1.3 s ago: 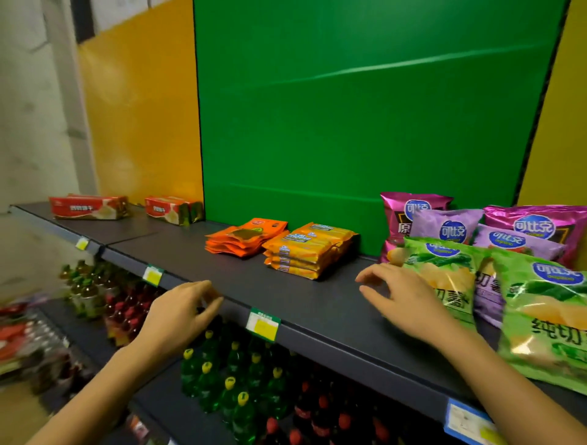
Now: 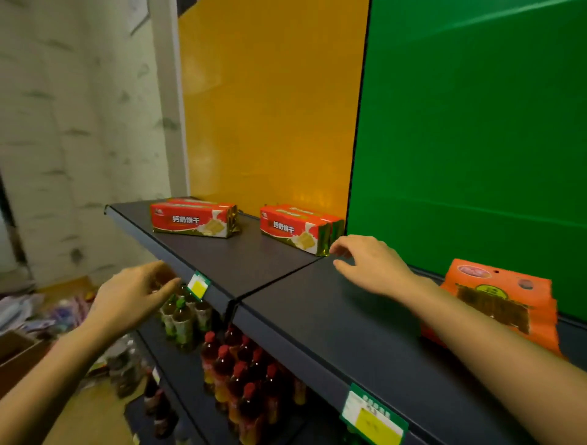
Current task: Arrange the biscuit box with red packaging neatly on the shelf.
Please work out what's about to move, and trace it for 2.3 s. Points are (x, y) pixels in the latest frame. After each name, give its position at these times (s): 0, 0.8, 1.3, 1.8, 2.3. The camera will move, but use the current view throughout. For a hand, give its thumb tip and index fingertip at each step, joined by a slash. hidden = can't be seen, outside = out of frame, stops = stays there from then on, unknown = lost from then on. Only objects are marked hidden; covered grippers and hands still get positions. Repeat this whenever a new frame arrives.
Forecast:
pair of red biscuit packs: (194, 218) (194, 218) (193, 217) (188, 212) (214, 222)
left hand: (181, 277)/(175, 279) (113, 226)/(113, 227) (147, 191)/(158, 195) (147, 199)/(185, 195) (188, 220)/(216, 208)
right hand: (331, 256)/(327, 245) (215, 222)/(222, 210) (197, 217)/(217, 199) (193, 215)/(224, 199) (207, 228)/(267, 214)

